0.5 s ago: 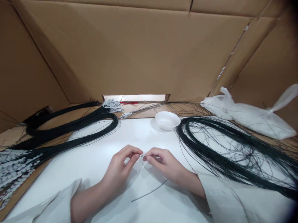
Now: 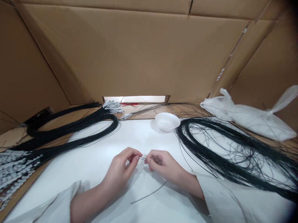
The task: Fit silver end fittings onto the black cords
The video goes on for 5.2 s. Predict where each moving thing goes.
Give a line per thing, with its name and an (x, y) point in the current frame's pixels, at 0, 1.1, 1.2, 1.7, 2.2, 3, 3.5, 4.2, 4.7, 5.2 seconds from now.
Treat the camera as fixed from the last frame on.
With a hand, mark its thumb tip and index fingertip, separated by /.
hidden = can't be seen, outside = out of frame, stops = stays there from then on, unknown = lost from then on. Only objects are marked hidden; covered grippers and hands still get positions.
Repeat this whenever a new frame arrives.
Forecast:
black cord: (158, 189) (160, 188) (162, 186) (169, 176) (170, 176) (167, 179) stops
left hand: (137, 156)/(142, 158) (145, 160)/(144, 164) (146, 153)/(146, 158) (148, 135)/(150, 137) (149, 135)/(151, 137) (152, 148)/(153, 147) stops
right hand: (148, 161)/(146, 166) (150, 162)/(148, 164) (152, 156)/(151, 159) (156, 145)/(157, 147) (157, 146)/(158, 147) (155, 151)/(154, 153) stops

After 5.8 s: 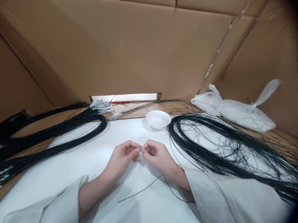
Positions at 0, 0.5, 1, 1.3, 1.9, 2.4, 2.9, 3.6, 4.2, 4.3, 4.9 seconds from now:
left hand: (141, 149)/(141, 149) (141, 148)/(142, 148) (139, 149)/(142, 146) (137, 150)/(139, 144) (138, 153)/(139, 145) (137, 147)/(138, 143) (136, 146)/(138, 142) (139, 149)/(139, 143) (138, 149)/(140, 146) (138, 149)/(140, 147) (138, 149)/(140, 150)

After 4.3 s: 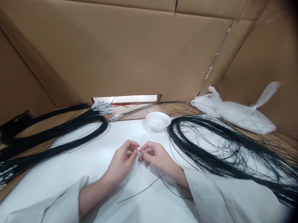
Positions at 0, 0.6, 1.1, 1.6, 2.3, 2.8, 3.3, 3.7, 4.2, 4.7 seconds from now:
black cord: (156, 180) (156, 180) (157, 179) (156, 179) (151, 185) stops
left hand: (138, 150)/(140, 148) (137, 150)/(139, 151) (133, 136)/(137, 133) (140, 129)/(145, 130) (135, 158)/(137, 158) stops
right hand: (144, 156)/(141, 154) (144, 157)/(142, 155) (143, 153)/(143, 153) (141, 152)/(141, 154) (141, 163)/(140, 164) stops

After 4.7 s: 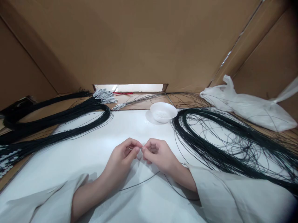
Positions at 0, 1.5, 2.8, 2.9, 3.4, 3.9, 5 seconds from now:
small silver end fitting: hidden hidden hidden hidden (141, 124) (141, 149) (141, 148)
left hand: (140, 147)/(142, 149) (137, 151)/(142, 149) (142, 122)/(145, 120) (143, 121)/(147, 121) (140, 125)/(142, 126) (141, 148)/(141, 148) (141, 148)/(142, 148)
right hand: (142, 152)/(144, 153) (143, 155)/(142, 153) (146, 146)/(146, 145) (145, 144)/(146, 146) (145, 146)/(147, 148) (143, 153)/(145, 154) (144, 153)/(144, 154)

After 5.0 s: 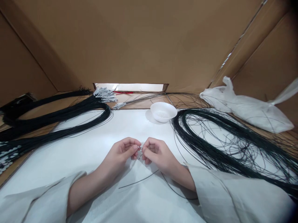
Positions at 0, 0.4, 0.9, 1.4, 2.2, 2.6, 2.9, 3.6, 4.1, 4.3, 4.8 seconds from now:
small silver end fitting: hidden hidden hidden hidden hidden hidden hidden hidden (139, 136) (142, 144) (142, 144)
left hand: (140, 146)/(142, 147) (140, 146)/(142, 147) (141, 146)/(143, 147) (141, 146)/(142, 148) (137, 146)/(139, 141) (139, 146)/(139, 140) (135, 139)/(137, 134) (146, 122)/(147, 124) (139, 135)/(139, 136) (141, 145)/(142, 145) (142, 144)/(143, 144)
right hand: (143, 151)/(143, 152) (143, 151)/(145, 152) (143, 150)/(144, 151) (143, 151)/(144, 152) (142, 149)/(143, 154) (142, 148)/(140, 148) (146, 150)/(144, 146) (145, 144)/(146, 146) (144, 146)/(144, 146) (144, 147)/(145, 148) (144, 148)/(144, 149)

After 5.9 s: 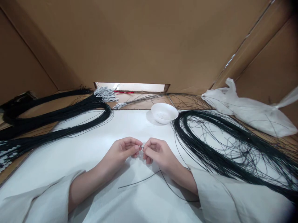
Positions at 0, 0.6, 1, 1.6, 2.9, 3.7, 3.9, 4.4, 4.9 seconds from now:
left hand: (141, 147)/(143, 146) (142, 147)/(142, 146) (142, 147)/(142, 147) (141, 148)/(142, 147) (139, 147)/(141, 144) (138, 148)/(140, 144) (137, 149)/(140, 143) (135, 149)/(138, 141) (137, 148)/(139, 142)

